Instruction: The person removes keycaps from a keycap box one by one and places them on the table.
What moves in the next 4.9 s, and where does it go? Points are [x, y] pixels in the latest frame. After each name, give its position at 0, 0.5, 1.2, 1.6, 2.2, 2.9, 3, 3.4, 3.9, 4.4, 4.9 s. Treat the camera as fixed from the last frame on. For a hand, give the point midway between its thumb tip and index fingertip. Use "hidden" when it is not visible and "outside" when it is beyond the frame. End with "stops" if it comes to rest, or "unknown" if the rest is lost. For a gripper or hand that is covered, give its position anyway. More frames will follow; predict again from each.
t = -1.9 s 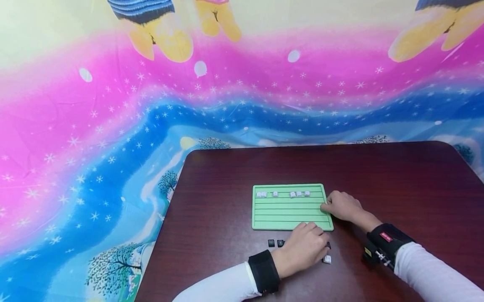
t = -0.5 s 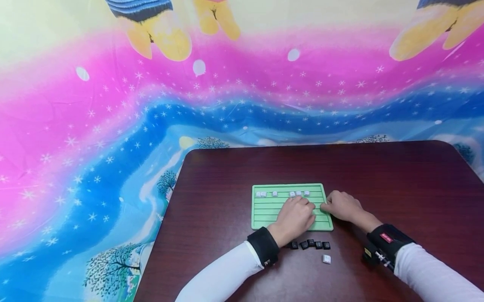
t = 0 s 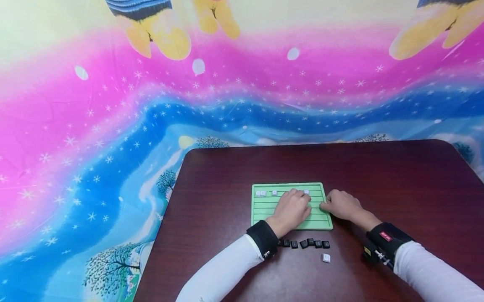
white keycap: [306, 192] hidden hidden hidden hidden hidden hidden hidden hidden [305, 198] [303, 201]
left hand: [312, 204] [310, 199] [313, 195] [312, 194] [309, 192] [310, 191] [309, 190] [309, 190] [310, 193] [307, 198] [305, 202]

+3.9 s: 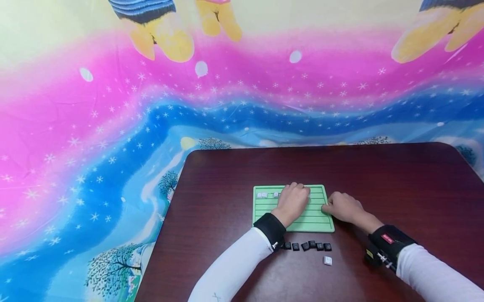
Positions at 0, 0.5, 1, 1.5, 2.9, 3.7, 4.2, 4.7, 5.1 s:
white keycap: hidden [306, 200] [304, 203] [304, 206] [303, 213] [307, 224] [313, 234] [317, 246] [319, 252]
left hand: [311, 195] [308, 200] [307, 203] [306, 207] [307, 213] [310, 226] [316, 235] [320, 246] [322, 253]

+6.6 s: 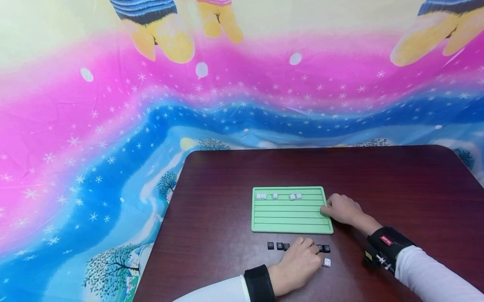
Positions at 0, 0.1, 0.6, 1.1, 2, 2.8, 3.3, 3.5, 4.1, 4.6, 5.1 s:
left hand: [321, 263] [322, 262] [321, 247] [315, 226] [309, 209] [302, 198] stops

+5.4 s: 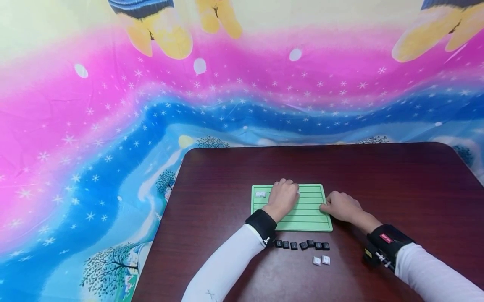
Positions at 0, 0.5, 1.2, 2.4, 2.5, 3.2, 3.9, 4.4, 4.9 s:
white keycap: hidden hidden [298, 203] [300, 216] [302, 218] [302, 228] [306, 242] hidden hidden
left hand: [300, 192] [300, 196] [302, 204] [305, 217] [306, 219] [306, 229] [309, 243] [313, 250] [314, 256]

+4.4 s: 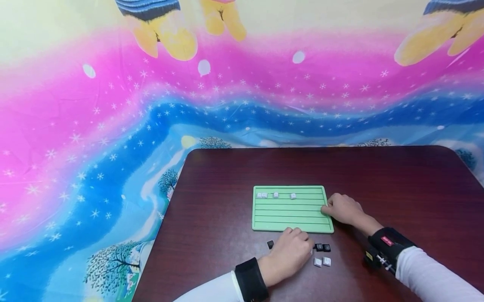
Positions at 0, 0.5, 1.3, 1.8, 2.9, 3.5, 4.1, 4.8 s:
left hand: [314, 251] [315, 257] [315, 260] [318, 261] [306, 230] [299, 223] [297, 216] [296, 202]

